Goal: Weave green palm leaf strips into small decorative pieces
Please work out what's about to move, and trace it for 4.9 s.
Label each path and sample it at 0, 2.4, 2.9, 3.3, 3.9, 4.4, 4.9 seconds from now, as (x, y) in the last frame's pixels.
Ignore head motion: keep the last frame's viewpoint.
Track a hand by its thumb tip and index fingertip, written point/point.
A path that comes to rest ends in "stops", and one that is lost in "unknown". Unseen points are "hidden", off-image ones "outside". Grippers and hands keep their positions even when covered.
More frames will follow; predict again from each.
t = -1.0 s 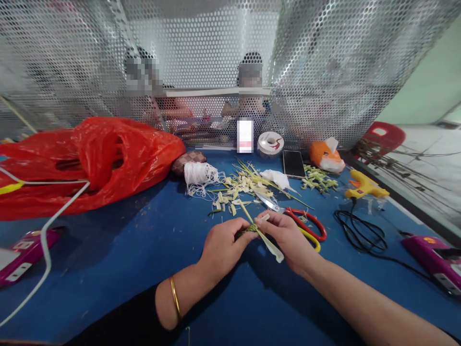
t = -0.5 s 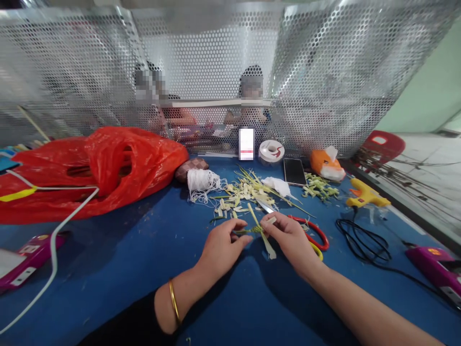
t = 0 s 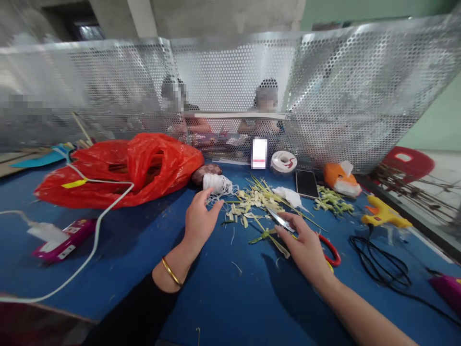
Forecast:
yellow-green palm leaf: hidden hidden hidden hidden (289, 205) (245, 198) (256, 216)
right hand: (278, 225)/(278, 216) (266, 237)/(264, 240) (267, 238)/(264, 241) (270, 235)/(268, 236) (279, 224)/(278, 230) (272, 239)/(259, 239) (274, 231)/(276, 243)

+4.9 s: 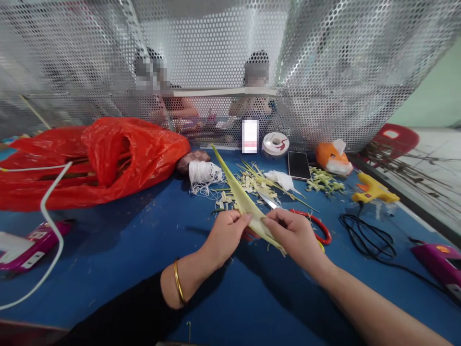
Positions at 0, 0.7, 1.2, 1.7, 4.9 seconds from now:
yellow-green palm leaf: (246, 204) (228, 184) (221, 188) stops
left hand: (256, 214)/(259, 227) (233, 192)/(230, 194) (84, 175)/(95, 171) unknown
right hand: (264, 217)/(267, 230) (257, 228)/(254, 233) (250, 239)/(248, 242) (250, 242)/(249, 245) (252, 240)/(245, 229)

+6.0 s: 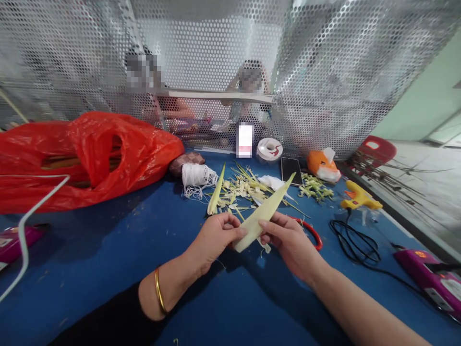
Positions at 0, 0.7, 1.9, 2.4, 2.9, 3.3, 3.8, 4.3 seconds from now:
pale green palm leaf: (263, 214) (271, 214) (254, 219) (262, 222) (255, 216) (254, 216) (252, 215) (242, 214)
pale narrow palm leaf strip: hidden (234, 189) (196, 191) stops
left hand: (249, 231)/(240, 231) (224, 199)/(218, 195) (261, 231)/(250, 237) (253, 234)/(247, 240) (249, 224)/(240, 229) (241, 227)/(237, 217) (253, 241)/(244, 230) (243, 232)/(242, 214)
right hand: (258, 221)/(254, 219) (263, 219)/(261, 213) (253, 230)/(256, 230) (251, 231)/(255, 228) (258, 224)/(259, 221) (260, 229)/(257, 221) (253, 231)/(254, 223) (280, 183)/(273, 176)

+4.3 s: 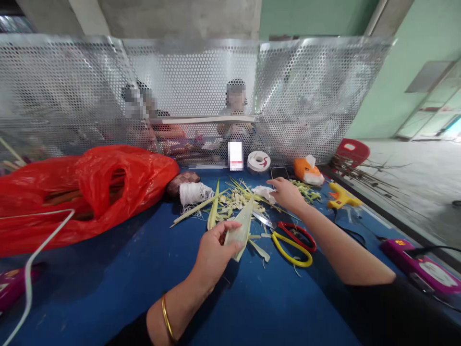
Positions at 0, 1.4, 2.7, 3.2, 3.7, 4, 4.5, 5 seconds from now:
pale green palm leaf: (241, 227) (240, 224) (234, 201) (213, 218) (201, 211) (219, 226) (237, 228) (234, 222)
white tissue: (264, 193) (244, 205) (235, 209) (231, 221) (257, 195) stops
left hand: (244, 244)/(241, 227) (234, 239)/(239, 232) (237, 238)/(241, 219) (221, 213)/(223, 214) (186, 199)/(189, 201) (209, 206)/(212, 211) (232, 217)/(234, 223) (242, 231)/(242, 237)
right hand: (273, 193)/(266, 187) (241, 201)/(239, 202) (228, 218)/(227, 215) (228, 234)/(229, 241) (251, 196)/(254, 205) (253, 200)/(258, 199) (243, 242)/(248, 249) (245, 244)/(248, 249)

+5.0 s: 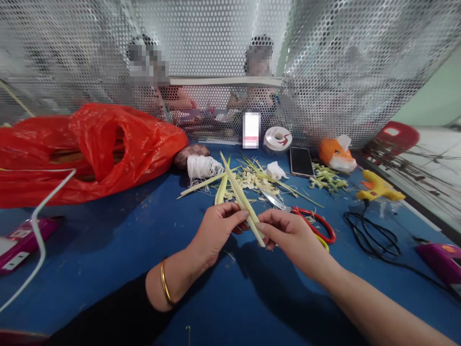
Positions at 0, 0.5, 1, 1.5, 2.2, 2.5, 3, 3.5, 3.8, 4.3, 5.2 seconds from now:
pale green palm leaf: (243, 200) (244, 198) (244, 201) (245, 198) (231, 190) (228, 196) (229, 199) (229, 198) (232, 200) (239, 206) (242, 194)
left hand: (252, 211)/(250, 217) (253, 220)/(253, 220) (256, 217)/(257, 222) (257, 216)/(259, 218) (259, 219)/(255, 217) (258, 218)/(253, 218) (257, 219)/(252, 221) (252, 215)/(246, 220) (255, 217)/(248, 220) (260, 225)/(253, 229) (263, 223)/(256, 228)
right hand: (254, 225)/(257, 230) (253, 223)/(257, 226) (255, 223)/(260, 228) (251, 227)/(259, 227) (248, 233)/(254, 233) (253, 227)/(257, 235) (257, 236)/(255, 249) (267, 212)/(272, 218) (265, 215)/(265, 216) (260, 231)/(253, 237) (258, 227)/(256, 234)

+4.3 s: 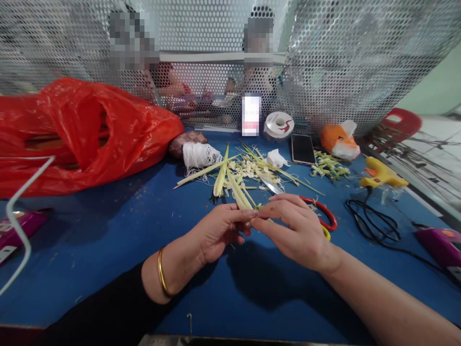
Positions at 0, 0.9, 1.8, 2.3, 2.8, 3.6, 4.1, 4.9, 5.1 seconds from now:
pale green palm leaf: (239, 194) (242, 181) (244, 181) (250, 187) (238, 185) (215, 174) (190, 172) (186, 172) (183, 171)
red and yellow scissors: (306, 206) (306, 206) (306, 206) (306, 206) (306, 206) (306, 205) (300, 210) (266, 229) (269, 233)
left hand: (262, 213)/(253, 218) (265, 212)/(257, 217) (262, 210)/(258, 215) (260, 208)/(257, 217) (255, 208)/(252, 208) (238, 188)/(231, 193) (224, 176)/(220, 181) (222, 156)/(223, 168) (217, 154)/(218, 168)
right hand: (262, 220)/(254, 226) (259, 216)/(257, 223) (259, 210)/(271, 217) (260, 219)/(256, 226) (275, 224)/(269, 215) (309, 211)/(298, 190) (319, 227)/(279, 198) (251, 246)/(253, 213) (254, 250)/(254, 214)

